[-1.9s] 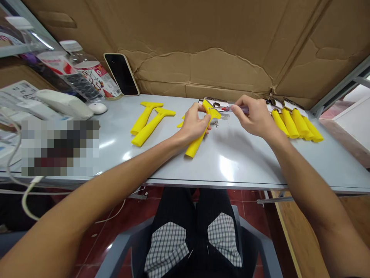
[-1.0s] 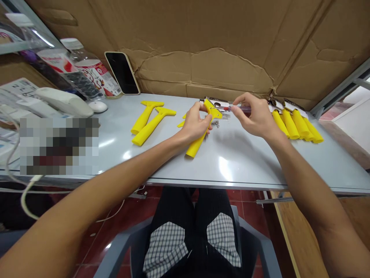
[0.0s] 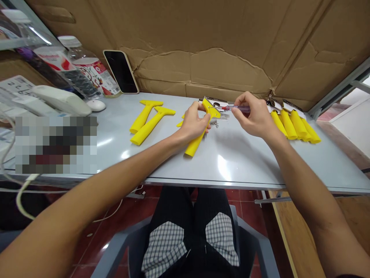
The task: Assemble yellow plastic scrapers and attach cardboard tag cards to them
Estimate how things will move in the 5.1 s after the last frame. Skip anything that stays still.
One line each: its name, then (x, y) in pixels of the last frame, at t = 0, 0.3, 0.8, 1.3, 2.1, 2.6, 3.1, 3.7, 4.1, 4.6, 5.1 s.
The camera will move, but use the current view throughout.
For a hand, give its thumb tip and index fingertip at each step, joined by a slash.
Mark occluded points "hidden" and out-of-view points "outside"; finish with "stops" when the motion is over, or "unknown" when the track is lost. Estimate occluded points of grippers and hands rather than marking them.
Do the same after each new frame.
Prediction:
yellow scraper with blade: (201, 130) (201, 131) (201, 131) (200, 130) (201, 133) (200, 134) (200, 131) (197, 123) (200, 122) (216, 125) (220, 128)
purple-handled screwdriver: (235, 108) (236, 107) (235, 108) (235, 108) (238, 108) (238, 110) (234, 112) (235, 113) (242, 119) hidden hidden
left hand: (211, 116)/(206, 111) (211, 116)/(208, 111) (211, 116)/(207, 111) (211, 116)/(207, 110) (213, 117)/(208, 112) (217, 120)/(210, 113) (213, 117)/(206, 111) (206, 105)/(200, 97) (205, 105)/(202, 99) (213, 108)/(209, 104) (211, 107)/(209, 110)
right hand: (226, 109)/(233, 108) (226, 108)/(234, 106) (227, 110)/(234, 110) (228, 110)/(235, 110) (231, 105)/(239, 113) (234, 98)/(245, 118) (228, 112)/(234, 118) (235, 119)/(233, 118) (243, 122)/(242, 122) (214, 120)/(215, 125) (208, 128)/(214, 128)

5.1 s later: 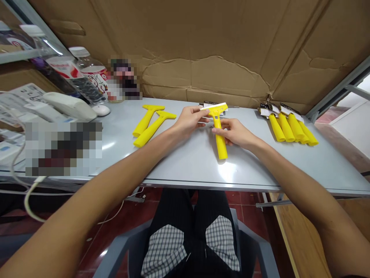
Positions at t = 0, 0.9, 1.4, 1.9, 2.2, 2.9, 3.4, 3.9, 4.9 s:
yellow scraper with blade: (219, 131) (224, 127) (229, 120) (231, 119) (230, 119) (245, 108) (246, 107) (241, 110) (246, 105)
black and white cardboard tag card: hidden hidden (212, 112) (213, 110) (211, 103) (214, 113) (214, 118) (212, 124) (219, 118)
right hand: (207, 131)/(213, 132) (214, 125)/(220, 126) (219, 116)/(225, 118) (220, 114)/(226, 118) (221, 115)/(226, 116) (242, 92)/(248, 104) (243, 93)/(249, 104) (237, 99)/(245, 105) (242, 93)/(248, 100)

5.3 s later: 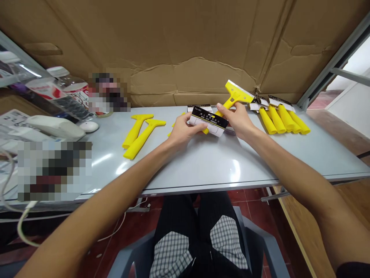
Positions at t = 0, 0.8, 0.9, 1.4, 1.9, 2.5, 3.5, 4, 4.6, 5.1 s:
yellow scraper with blade: (227, 106) (213, 119) (212, 119) (214, 117) (196, 136) (194, 142) (210, 157) (208, 151) stops
purple-handled screwdriver: (228, 130) (228, 130) (228, 130) (228, 130) (228, 130) (214, 126) hidden hidden hidden hidden
black and white cardboard tag card: (208, 121) (208, 137) (208, 137) (208, 137) (198, 121) (190, 117) (203, 136) (205, 131) (201, 133) (201, 133)
left hand: (210, 126)/(204, 119) (209, 138)/(207, 121) (209, 138)/(207, 121) (210, 137)/(208, 119) (201, 123)/(193, 100) (194, 119)/(186, 109) (203, 136)/(202, 129) (201, 127)/(200, 127) (181, 116)/(185, 118) (186, 127)/(189, 122)
right hand: (213, 101)/(223, 107) (203, 115)/(214, 121) (208, 108)/(214, 117) (219, 97)/(225, 94) (214, 108)/(211, 113) (220, 131)/(216, 130) (212, 133)/(211, 126) (213, 129)/(214, 129) (223, 120)/(219, 123) (222, 127)/(218, 132)

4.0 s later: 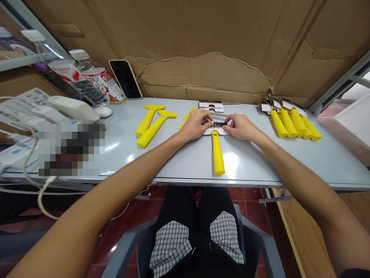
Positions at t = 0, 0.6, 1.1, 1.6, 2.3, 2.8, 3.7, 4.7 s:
left hand: (212, 123)/(211, 123) (194, 110)/(197, 113) (197, 122)/(199, 117) (195, 131)/(198, 120) (194, 135)/(196, 122) (194, 135)/(197, 118) (205, 137)/(203, 117) (194, 126)/(197, 116)
right hand: (223, 126)/(224, 126) (234, 118)/(229, 121) (232, 125)/(227, 129) (229, 132)/(230, 121) (229, 136)/(231, 126) (226, 135)/(230, 125) (226, 135)/(227, 129) (209, 144)/(219, 137)

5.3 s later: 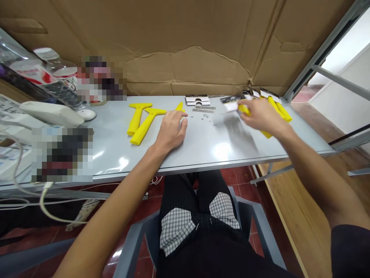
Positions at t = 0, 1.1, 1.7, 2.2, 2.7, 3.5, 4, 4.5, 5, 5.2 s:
yellow scraper with blade: (247, 113) (285, 110) (288, 111) (292, 113) stops
black and white cardboard tag card: (232, 103) (277, 96) (280, 97) (283, 101) stops
yellow plastic scraper handle: (145, 126) (145, 126) (145, 126) (145, 126) (145, 126) (145, 125) (153, 99) (200, 132) (204, 143) (205, 144)
left hand: (185, 119)/(189, 118) (191, 126)/(194, 125) (191, 127)/(194, 125) (191, 127)/(193, 125) (190, 126)/(193, 123) (159, 106)/(152, 101) (159, 95)/(143, 73) (206, 119)/(197, 108) (201, 122)/(197, 118) (202, 124)/(198, 118)
right hand: (243, 115)/(237, 105) (276, 101)/(280, 100) (279, 101)/(283, 100) (284, 106)/(287, 104) (287, 105)/(292, 101) (217, 100)/(216, 101) (217, 101)/(217, 103) (200, 115)/(203, 111) (217, 110)/(215, 108) (212, 113)/(212, 112)

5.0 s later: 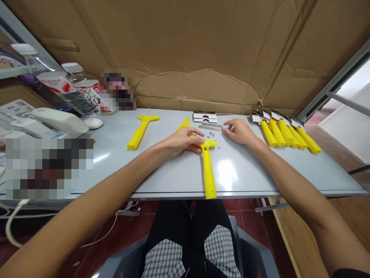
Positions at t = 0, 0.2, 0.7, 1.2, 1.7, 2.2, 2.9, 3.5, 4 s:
yellow plastic scraper handle: (208, 166) (209, 168) (210, 162) (209, 162) (210, 163) (210, 163) (210, 164) (210, 160) (212, 156)
thin metal scraper blade: (210, 129) (210, 129) (211, 130) (211, 129) (211, 130) (213, 131) (214, 131) (213, 125) (211, 117)
left hand: (207, 141)/(203, 137) (208, 144)/(204, 136) (206, 139)/(206, 134) (206, 139)/(206, 134) (206, 140)/(207, 135) (208, 141)/(208, 136) (208, 140)/(208, 136) (205, 138)/(206, 132) (203, 134)/(203, 128)
right hand: (224, 129)/(223, 126) (219, 131)/(219, 130) (218, 132)/(219, 132) (222, 132)/(222, 134) (220, 134)/(220, 133) (222, 134)/(224, 137) (221, 133)/(223, 133) (218, 128)/(224, 128) (216, 128)/(218, 120)

